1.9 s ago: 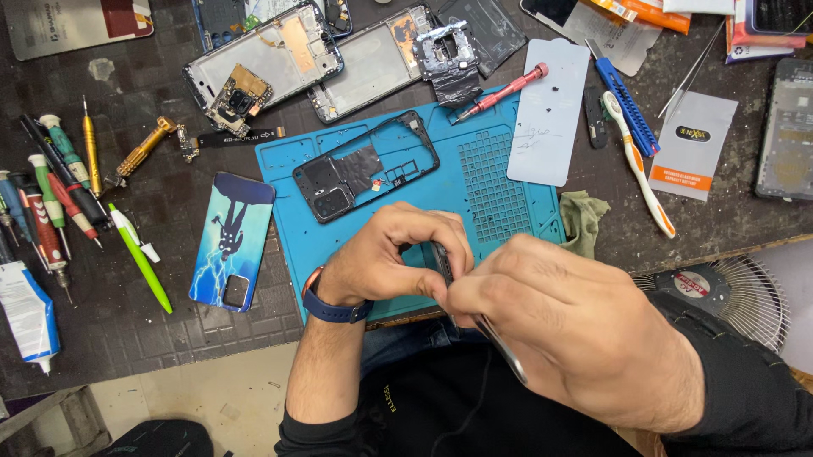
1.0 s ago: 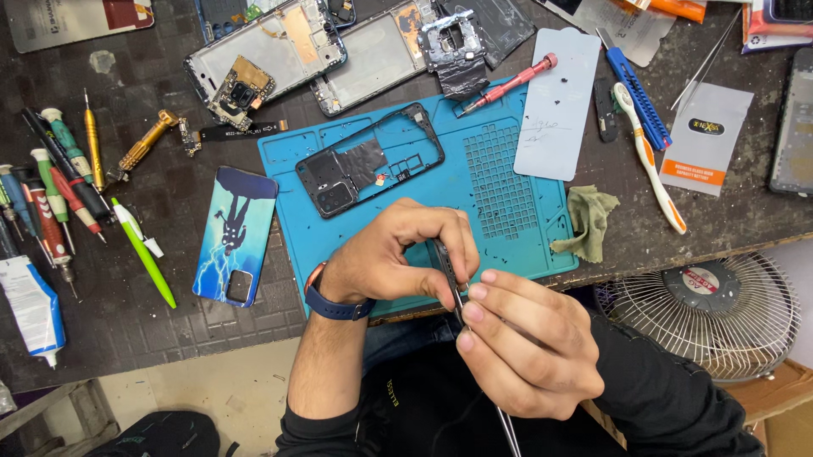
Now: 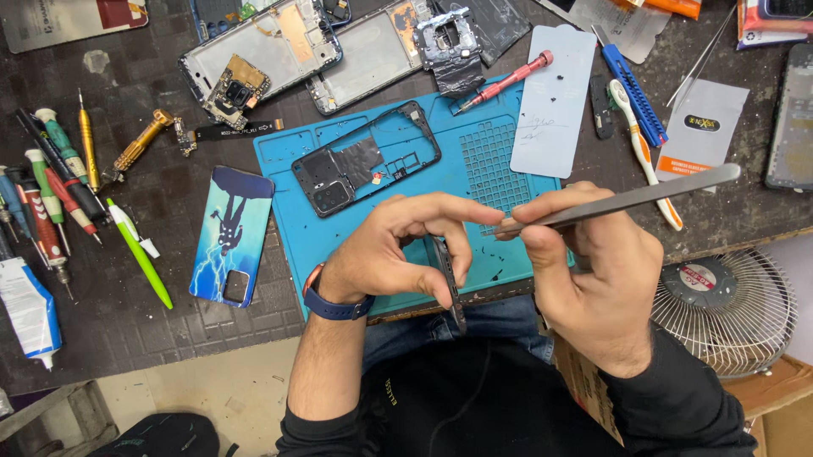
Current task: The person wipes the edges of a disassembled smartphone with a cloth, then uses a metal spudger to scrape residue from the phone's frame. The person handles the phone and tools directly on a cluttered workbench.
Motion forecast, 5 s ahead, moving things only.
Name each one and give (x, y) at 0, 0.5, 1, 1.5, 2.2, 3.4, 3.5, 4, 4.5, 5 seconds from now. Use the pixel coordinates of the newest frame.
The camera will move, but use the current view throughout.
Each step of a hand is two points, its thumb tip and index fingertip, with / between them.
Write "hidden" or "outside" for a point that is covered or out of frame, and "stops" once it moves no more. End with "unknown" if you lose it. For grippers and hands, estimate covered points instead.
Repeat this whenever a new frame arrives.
thin black smartphone body: (450, 282) (451, 280) (448, 280) (442, 264) (449, 275) (451, 281) (452, 281) (452, 281) (439, 263) (446, 277)
long flat metal tweezers: (616, 202) (632, 313) (588, 313) (471, 300) (491, 394) (623, 319) (631, 305) (591, 290) (473, 336) (491, 399)
left hand: (450, 308)/(495, 217) (452, 304)/(467, 261) (450, 307)/(453, 272) (442, 301)/(455, 267) (450, 305)/(456, 273) (456, 306)/(453, 272) (456, 308)/(454, 273) (456, 306)/(457, 274) (441, 298)/(448, 271) (451, 305)/(449, 273)
right hand: (523, 222)/(532, 209) (515, 296)/(520, 279) (487, 302)/(495, 284) (482, 321)/(461, 299) (457, 304)/(459, 307) (545, 310)/(533, 276) (553, 305)/(542, 274) (487, 296)/(498, 277) (467, 326)/(442, 300) (456, 311)/(454, 314)

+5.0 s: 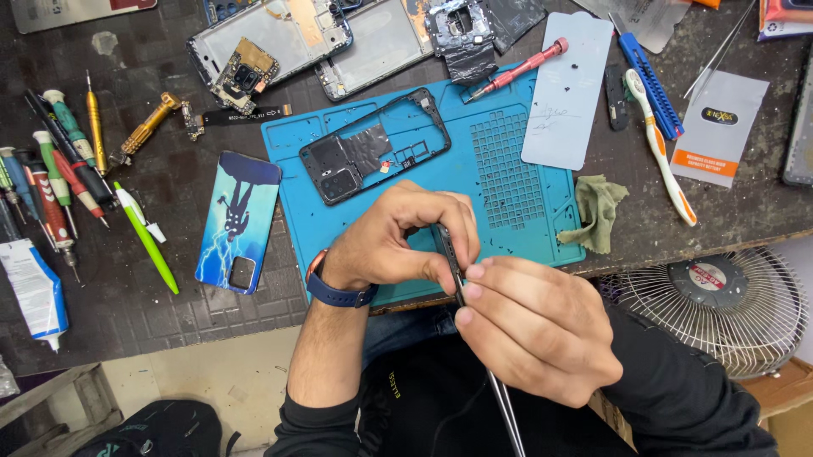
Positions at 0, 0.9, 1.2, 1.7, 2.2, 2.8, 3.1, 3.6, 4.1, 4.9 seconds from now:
long flat metal tweezers: (498, 391) (575, 369) (680, 205) (534, 226) (636, 317) (612, 320) (612, 316) (520, 259) (480, 249) (511, 381)
right hand: (463, 302)/(462, 304) (501, 285)/(533, 285) (583, 197)/(594, 181) (504, 223)/(502, 214) (551, 299)/(565, 276) (512, 295)/(519, 281) (510, 295)/(523, 277) (490, 300)/(494, 277) (477, 299)/(482, 274) (482, 316)/(485, 298)

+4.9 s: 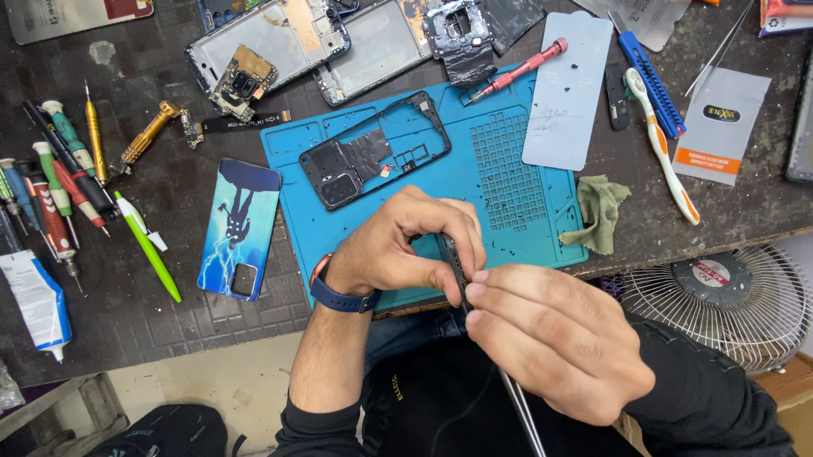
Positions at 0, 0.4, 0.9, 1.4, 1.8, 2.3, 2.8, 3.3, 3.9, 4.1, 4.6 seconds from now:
long flat metal tweezers: (511, 387) (520, 400) (529, 380) (549, 356) (620, 285) (631, 274) (725, 370) (655, 339) (620, 310) (589, 302) (516, 316)
right hand: (481, 321)/(484, 305) (476, 309)/(489, 316) (477, 306)/(500, 312) (481, 310)/(503, 314) (527, 274)/(551, 253) (582, 247)/(567, 236) (674, 366)/(624, 383) (570, 308)/(576, 285) (533, 307)/(536, 292) (508, 302)/(514, 283) (479, 318)/(481, 285)

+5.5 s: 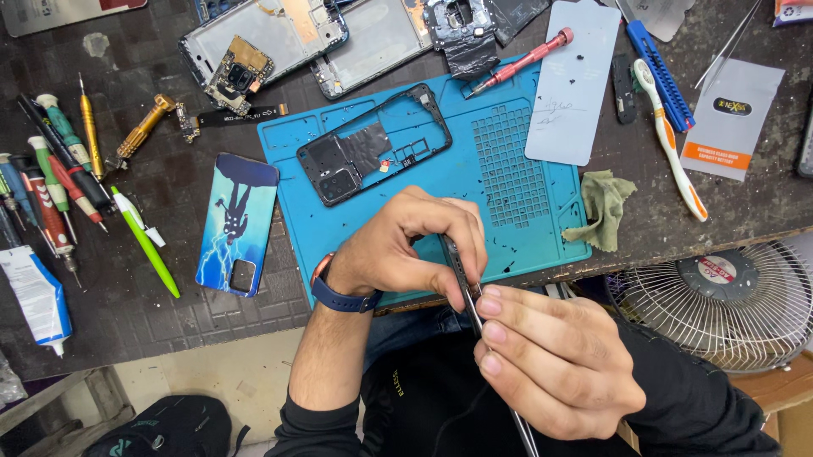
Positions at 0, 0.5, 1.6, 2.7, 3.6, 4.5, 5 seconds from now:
long flat metal tweezers: (516, 416) (517, 399) (640, 325) (493, 317) (521, 398) (568, 345) (621, 235)
right hand: (480, 333)/(499, 349) (472, 331)/(499, 346) (530, 312)/(536, 292) (494, 313)/(463, 296) (476, 317)/(488, 323) (472, 316)/(497, 307) (544, 253)/(533, 240)

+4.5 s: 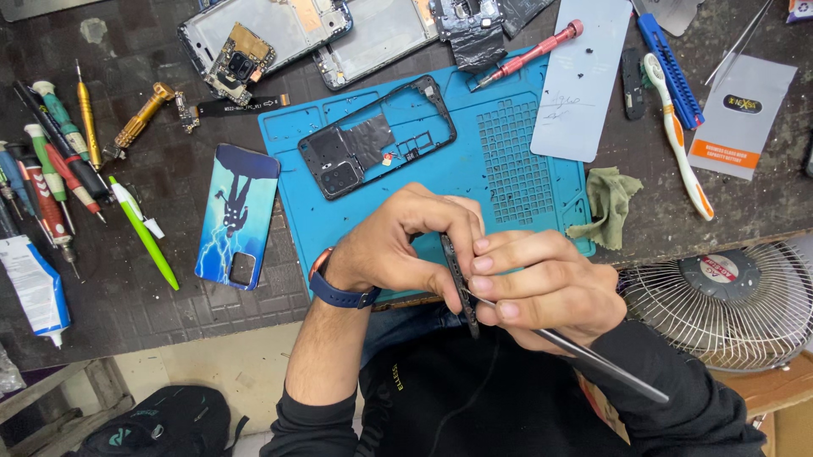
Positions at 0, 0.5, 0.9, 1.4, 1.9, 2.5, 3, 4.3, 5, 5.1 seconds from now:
long flat metal tweezers: (572, 347) (630, 235) (693, 230) (667, 204) (526, 411) (554, 221) (675, 259) (526, 312) (534, 395) (523, 417)
olive green cloth: (608, 206) (608, 206) (608, 206) (632, 205) (492, 359) (529, 250) (505, 154) stops
right hand: (474, 314)/(499, 306) (550, 253)/(538, 238) (601, 224)/(603, 206) (633, 207)/(647, 210) (524, 369)/(483, 336) (556, 257)/(546, 213) (570, 298)/(581, 262) (475, 328)/(480, 296) (472, 342)/(476, 317) (482, 376)/(485, 347)

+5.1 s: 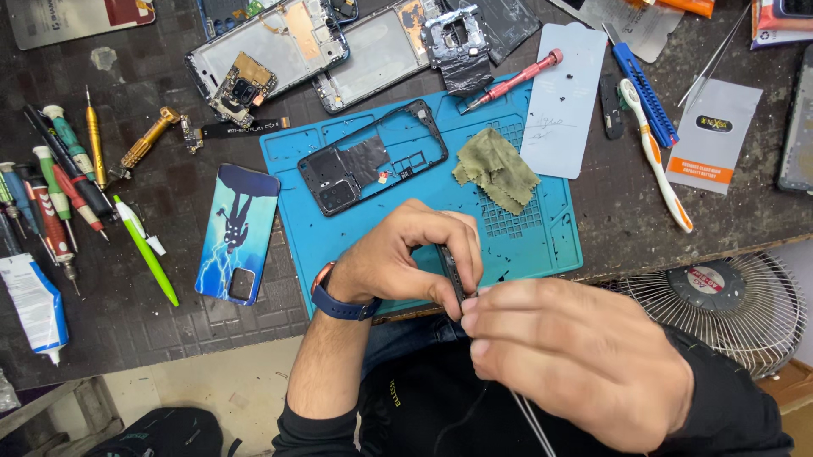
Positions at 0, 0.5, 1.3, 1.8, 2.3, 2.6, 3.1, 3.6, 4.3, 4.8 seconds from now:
long flat metal tweezers: (523, 408) (514, 422) (659, 292) (538, 179) (533, 415) (625, 187) (631, 124) (578, 138) (649, 119) (669, 303)
olive green cloth: (495, 169) (495, 169) (495, 169) (506, 170) (478, 384) (557, 174) (619, 193) (548, 198) (548, 172) (548, 172)
right hand: (483, 372)/(486, 342) (479, 335)/(507, 363) (576, 286)/(582, 267) (526, 180)/(538, 175) (512, 390)/(509, 378) (608, 211)/(609, 194) (653, 190)/(660, 129) (594, 189)/(590, 137) (655, 167)/(621, 145) (579, 281)/(593, 264)

